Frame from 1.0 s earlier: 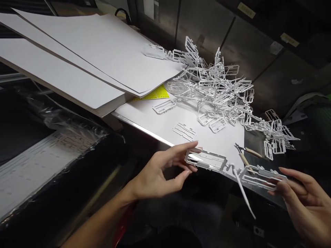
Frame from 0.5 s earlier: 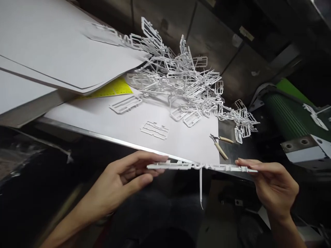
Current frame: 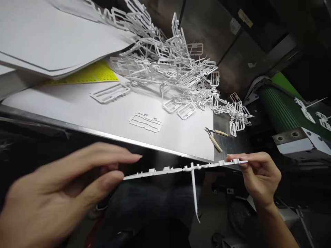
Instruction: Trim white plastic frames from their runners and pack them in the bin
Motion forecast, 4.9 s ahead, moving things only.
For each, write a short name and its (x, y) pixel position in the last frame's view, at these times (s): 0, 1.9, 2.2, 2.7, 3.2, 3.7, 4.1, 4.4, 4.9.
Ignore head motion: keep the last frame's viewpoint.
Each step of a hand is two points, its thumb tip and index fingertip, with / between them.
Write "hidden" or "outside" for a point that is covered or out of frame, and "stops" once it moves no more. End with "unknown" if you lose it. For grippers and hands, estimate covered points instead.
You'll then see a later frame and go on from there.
white plastic frame: (153, 173) (189, 213) (189, 180) (167, 148) (163, 143) (171, 151) (172, 153) (173, 154) (176, 156)
white plastic frame: (225, 164) (243, 208) (244, 174) (218, 125) (211, 118) (222, 128) (225, 133) (225, 134) (216, 137)
white plastic runner: (192, 168) (209, 215) (214, 175) (194, 135) (190, 130) (198, 137) (199, 140) (200, 141) (198, 143)
cutters with beige handles: (215, 136) (215, 136) (215, 136) (215, 136) (216, 155) (207, 161) (207, 162) (207, 164) (205, 162)
right hand: (237, 160)/(242, 161) (267, 202)/(269, 200) (254, 180)/(259, 183) (212, 147)/(215, 134) (214, 160)/(205, 152) (204, 169)/(194, 160) (202, 170)/(194, 164) (202, 170)/(195, 168) (202, 170)/(203, 175)

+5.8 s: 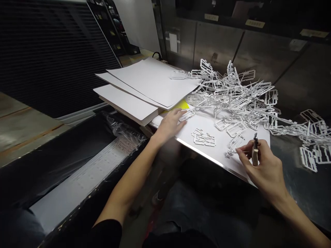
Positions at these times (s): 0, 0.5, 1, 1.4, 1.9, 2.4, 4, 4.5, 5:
white plastic frame: (237, 143) (237, 143) (246, 163) (234, 150) (238, 157) (237, 158) (203, 138) hidden hidden
white plastic runner: (229, 152) (248, 154) (273, 157) (264, 145) (271, 156) (268, 156) (261, 161) hidden hidden
cutters with beige handles: (255, 152) (281, 157) (317, 165) (288, 181) (272, 177) (271, 178) (312, 188) (312, 188) hidden
left hand: (187, 121)/(187, 114) (241, 186)/(240, 146) (242, 178)/(243, 156) (227, 156)/(235, 143) (228, 163)/(238, 150) (227, 163)/(238, 150) (203, 146)/(207, 134) unknown
right hand: (238, 149)/(245, 150) (193, 161)/(199, 147) (273, 151)/(268, 152) (278, 184)/(270, 176) (266, 180)/(257, 174) (264, 181)/(255, 174) (273, 166)/(268, 164) unknown

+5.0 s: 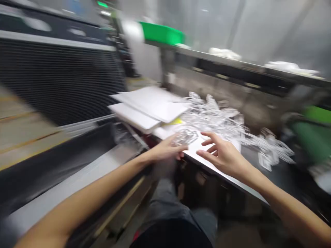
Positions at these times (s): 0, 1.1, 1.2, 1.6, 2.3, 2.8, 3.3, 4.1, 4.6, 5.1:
white plastic frame: hidden (59, 179) (53, 196) hidden hidden hidden hidden hidden hidden hidden
right hand: (198, 150)/(198, 136) (37, 185)/(55, 176) (39, 200)/(51, 190) (50, 231)/(40, 231) (67, 219)/(57, 222) (32, 186)/(40, 185) (14, 175)/(34, 171) (46, 217)/(24, 221) (56, 218)/(43, 219) (57, 218)/(43, 218)

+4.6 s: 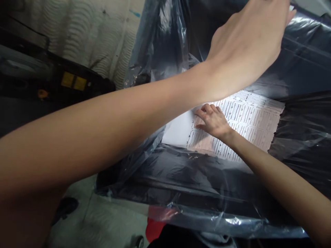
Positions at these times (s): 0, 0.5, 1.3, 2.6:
left hand: (287, 11)/(273, 28) (280, 24)/(267, 38) (232, 75)/(237, 62) (239, 72)/(238, 57)
right hand: (198, 125)/(196, 113) (198, 125)/(197, 114) (215, 94)/(220, 98) (208, 114)/(198, 106)

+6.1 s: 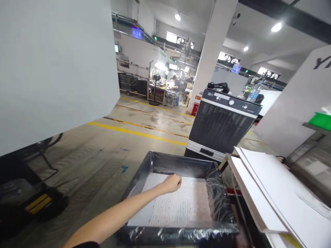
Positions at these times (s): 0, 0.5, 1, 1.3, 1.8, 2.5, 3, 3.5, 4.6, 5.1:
left hand: (183, 186)/(181, 185) outside unknown

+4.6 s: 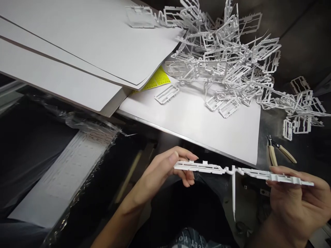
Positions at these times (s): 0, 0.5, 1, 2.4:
pair of white frames on a runner: (233, 171) (228, 164) (220, 159) (217, 139)
left hand: (179, 153)/(196, 161) (178, 152)/(185, 141) (175, 145)/(177, 136) (184, 148)/(179, 144)
right hand: (282, 173)/(289, 176) (282, 177)/(288, 159) (273, 175)/(288, 157) (271, 161)/(284, 144)

